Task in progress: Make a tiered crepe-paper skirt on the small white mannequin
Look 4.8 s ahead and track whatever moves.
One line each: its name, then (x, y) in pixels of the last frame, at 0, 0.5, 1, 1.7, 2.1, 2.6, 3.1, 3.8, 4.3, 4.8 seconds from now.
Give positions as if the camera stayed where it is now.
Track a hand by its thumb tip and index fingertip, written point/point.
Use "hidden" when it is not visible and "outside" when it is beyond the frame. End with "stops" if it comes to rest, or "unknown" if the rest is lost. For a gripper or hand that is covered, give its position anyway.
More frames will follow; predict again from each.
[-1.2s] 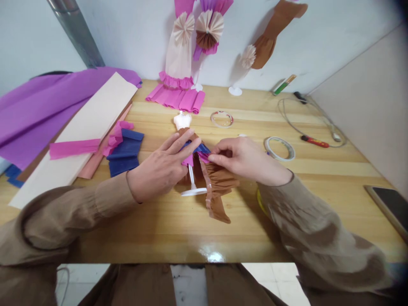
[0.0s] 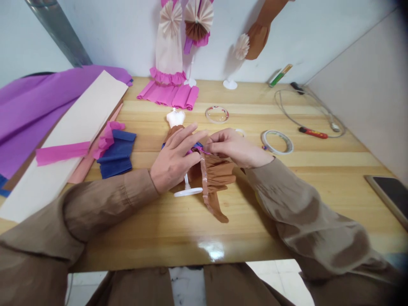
right hand: (204, 151)/(215, 153) (206, 152)/(214, 156) (208, 148)/(219, 150) (209, 148)/(217, 149) (206, 137)/(218, 146) (206, 156)/(207, 155) (206, 150)/(215, 153) (209, 141)/(213, 146) (207, 146)/(216, 152) (204, 149)/(206, 153)

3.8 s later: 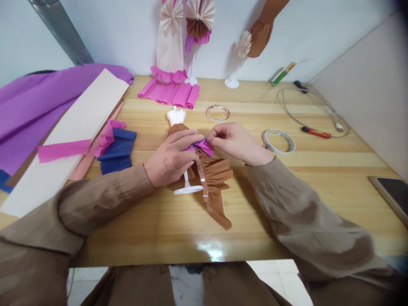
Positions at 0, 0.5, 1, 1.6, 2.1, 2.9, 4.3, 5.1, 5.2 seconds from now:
left hand: (192, 158)/(196, 161) (191, 155)/(193, 157) (191, 154)/(198, 155) (183, 154)/(199, 152) (184, 153)/(198, 153) (182, 156)/(202, 145) (195, 147)/(200, 143) (226, 184)/(217, 192) (218, 175)/(215, 182)
right hand: (209, 140)/(213, 145) (207, 145)/(215, 151) (204, 148)/(205, 152) (210, 143)/(201, 149) (204, 149)/(198, 154) (205, 148)/(201, 154) (202, 149)/(203, 153) stops

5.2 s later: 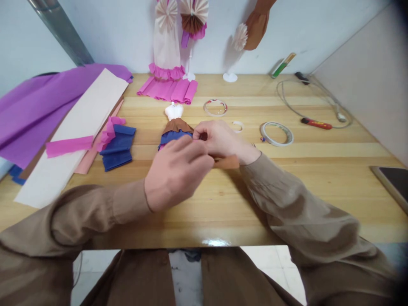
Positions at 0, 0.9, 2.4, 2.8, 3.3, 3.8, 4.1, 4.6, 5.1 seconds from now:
left hand: (209, 162)/(207, 170) (145, 175)/(160, 181) (166, 162)/(175, 169) (166, 163)/(176, 161) (168, 164)/(177, 164) (174, 166)/(176, 170) (179, 168)/(181, 172) (172, 164)/(179, 163) (182, 167)/(181, 143)
right hand: (196, 144)/(198, 146) (196, 143)/(195, 147) (191, 140)/(191, 144) (189, 145)/(184, 146) (187, 133)/(191, 138) (189, 131)/(191, 134) (188, 129)/(190, 132) stops

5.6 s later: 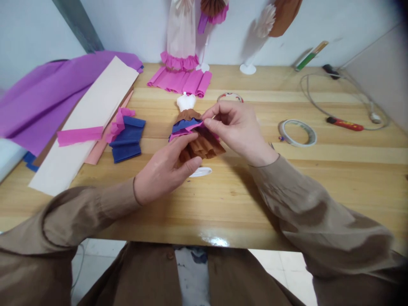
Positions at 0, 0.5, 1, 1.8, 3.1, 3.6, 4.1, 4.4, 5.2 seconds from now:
left hand: (201, 159)/(200, 136) (193, 138)/(192, 118) (179, 119)/(188, 115) (174, 120)/(186, 125) unknown
right hand: (199, 122)/(204, 125) (199, 145)/(190, 134) (194, 137)/(181, 132) (186, 139)/(185, 142) (195, 135)/(195, 140) (192, 133)/(195, 137) (196, 134)/(192, 137) (195, 135)/(193, 139) (192, 134)/(190, 137)

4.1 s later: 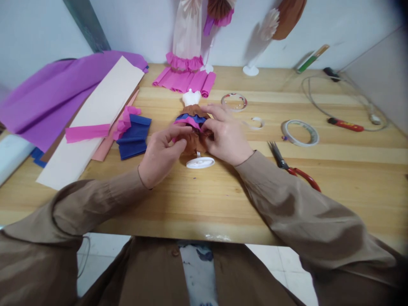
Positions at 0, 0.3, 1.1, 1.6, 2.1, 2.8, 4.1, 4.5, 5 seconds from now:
left hand: (187, 141)/(195, 134) (186, 135)/(192, 127) (200, 116)/(188, 123) (199, 120)/(196, 123) (191, 146)/(188, 141) (185, 140)/(189, 130) (184, 137)/(191, 122) (200, 132)/(203, 135) (202, 132)/(200, 138)
right hand: (202, 132)/(198, 135) (200, 133)/(199, 137) (199, 132)/(197, 135) (202, 125)/(199, 126) (201, 122)/(198, 128) (201, 123)/(196, 125) (210, 127)/(205, 122) (223, 128)/(208, 123) (216, 129)/(213, 128)

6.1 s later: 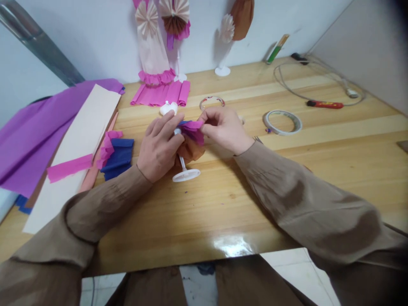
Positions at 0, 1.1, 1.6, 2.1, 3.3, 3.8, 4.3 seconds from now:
left hand: (180, 140)/(184, 140) (178, 134)/(179, 135) (179, 135)/(180, 137) (179, 132)/(182, 135) (177, 129)/(179, 132) (174, 128)/(175, 128) (176, 129)/(180, 123)
right hand: (195, 128)/(199, 131) (191, 132)/(193, 133) (190, 124)/(199, 130) (184, 123)/(196, 130) (185, 120)/(193, 135) (194, 109)/(190, 127) (195, 110)/(187, 117)

